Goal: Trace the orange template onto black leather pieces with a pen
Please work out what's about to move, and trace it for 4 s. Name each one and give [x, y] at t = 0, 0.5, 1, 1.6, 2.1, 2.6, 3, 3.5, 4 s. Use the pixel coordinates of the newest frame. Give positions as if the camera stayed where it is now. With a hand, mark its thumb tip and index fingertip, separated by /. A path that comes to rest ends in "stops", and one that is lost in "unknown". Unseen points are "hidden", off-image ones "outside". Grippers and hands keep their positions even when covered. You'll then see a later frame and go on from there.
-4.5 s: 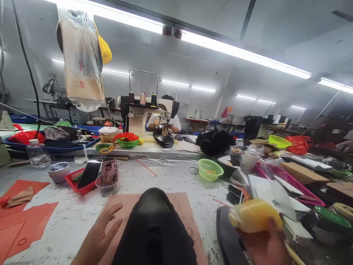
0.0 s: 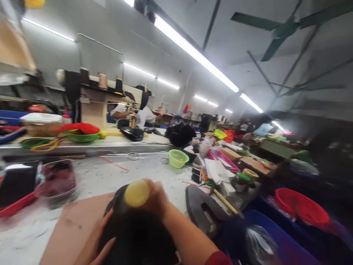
yellow glue squeeze bottle: [137, 194] [134, 192] [129, 191] [143, 189] [151, 194] [159, 199] [151, 192] [148, 203] [130, 219]
black U-shaped leather piece: [135, 219] [135, 219] [135, 219] [135, 219] [135, 219] [135, 219] [135, 219] [135, 219] [131, 250]
left hand: [110, 239]/[111, 218] [106, 245]/[108, 218] [109, 246]/[108, 218] [105, 244]/[104, 217] unknown
right hand: [124, 205]/[134, 187] [124, 207]/[131, 189] [122, 205]/[128, 187] [135, 205]/[143, 186] unknown

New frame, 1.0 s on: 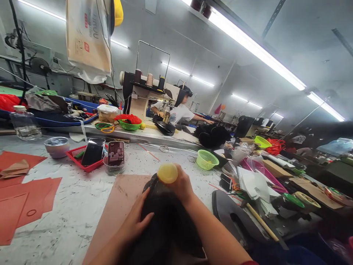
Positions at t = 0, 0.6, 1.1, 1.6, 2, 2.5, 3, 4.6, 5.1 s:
yellow glue squeeze bottle: [168, 174] [179, 175] [185, 182] [192, 188] [186, 180] [183, 188] [168, 196] hidden hidden
black U-shaped leather piece: [163, 202] [163, 202] [163, 202] [163, 202] [163, 202] [163, 202] [165, 221] [93, 189] outside
right hand: [161, 183]/[166, 170] [172, 187]/[179, 173] unknown

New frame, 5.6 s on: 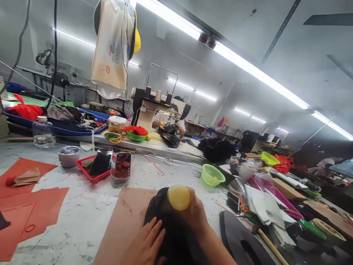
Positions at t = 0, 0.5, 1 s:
yellow glue squeeze bottle: [179, 198] [170, 210] [183, 211]
left hand: [162, 249]/[166, 229] [162, 252]/[163, 238] [161, 250]/[163, 239]
right hand: [174, 203]/[180, 190] [169, 215]/[174, 196] [181, 216]/[187, 195]

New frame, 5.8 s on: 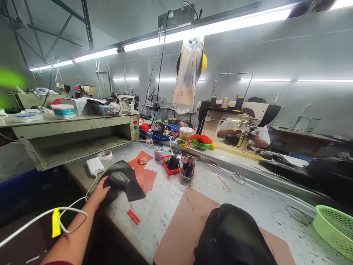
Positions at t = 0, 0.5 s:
black U-shaped leather piece: [119, 177] [122, 167]
left hand: [111, 185]/[111, 177] [190, 219]/[188, 204]
right hand: [247, 230]/[248, 210] outside/[254, 255]

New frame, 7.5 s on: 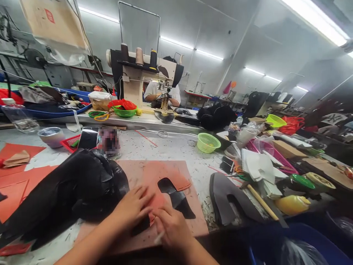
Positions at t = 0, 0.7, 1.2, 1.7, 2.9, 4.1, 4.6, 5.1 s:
black U-shaped leather piece: hidden hidden hidden hidden hidden [71, 181] [124, 173] [172, 203]
orange U-shaped template: [160, 179] [165, 186] [165, 187] [164, 188] [165, 181] [196, 154] [223, 152] [159, 179]
white marking pen: [159, 237] [197, 229] [212, 227] [146, 224] [188, 211] [206, 156] [246, 172] [184, 187]
left hand: [149, 203]/[151, 190] [146, 215]/[152, 202] [147, 216]/[153, 204] [147, 218]/[153, 205] [175, 204]/[177, 191] [53, 171]/[52, 180] [107, 176]/[108, 168] [141, 191]/[143, 193]
right hand: [157, 217]/[152, 215] [189, 217]/[184, 214] [202, 209]/[195, 202] [142, 226]/[140, 231] [193, 207]/[190, 212] [204, 155]/[204, 155] [239, 168]/[236, 166] [180, 179]/[179, 180]

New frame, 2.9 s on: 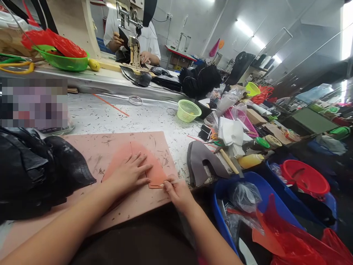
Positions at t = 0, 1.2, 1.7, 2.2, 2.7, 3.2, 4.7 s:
black U-shaped leather piece: hidden outside [37, 162] [143, 181] [118, 215] hidden hidden
orange U-shaped template: [135, 158] [172, 125] [201, 120] [123, 159] [128, 168] [130, 167] [134, 164]
white marking pen: [160, 185] [183, 127] [223, 141] [155, 164] [161, 178] [178, 198] [185, 187]
left hand: [148, 179]/[150, 166] outside outside/[3, 156] [100, 175]/[105, 175] [109, 202]/[116, 181] [115, 202]/[120, 183] [145, 179]/[146, 167]
right hand: [166, 181]/[162, 186] [180, 126]/[181, 126] [216, 138]/[213, 135] [150, 156]/[149, 156] [155, 175]/[152, 172] [169, 189]/[167, 185] [179, 180]/[174, 178]

